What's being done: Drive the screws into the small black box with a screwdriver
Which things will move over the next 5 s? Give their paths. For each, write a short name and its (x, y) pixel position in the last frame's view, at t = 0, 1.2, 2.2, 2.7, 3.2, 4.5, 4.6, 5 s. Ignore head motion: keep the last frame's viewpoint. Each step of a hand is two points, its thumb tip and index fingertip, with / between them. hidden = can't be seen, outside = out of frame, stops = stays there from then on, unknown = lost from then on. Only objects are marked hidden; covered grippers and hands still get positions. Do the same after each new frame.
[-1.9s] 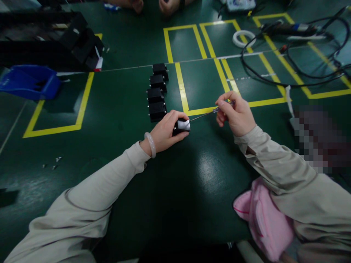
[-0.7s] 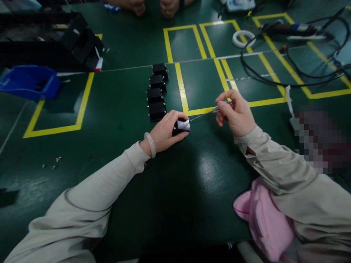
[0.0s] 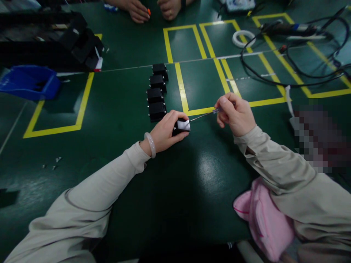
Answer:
purple-handled screwdriver: (213, 112) (213, 111) (213, 111) (213, 111) (213, 111) (211, 111) (208, 109) (198, 105)
right hand: (217, 97)/(220, 107) (215, 99)/(220, 107) (216, 99)/(221, 106) (214, 99)/(220, 103) (214, 99)/(220, 104) (203, 101)/(215, 109) (196, 101)/(209, 107) (190, 103)/(194, 97)

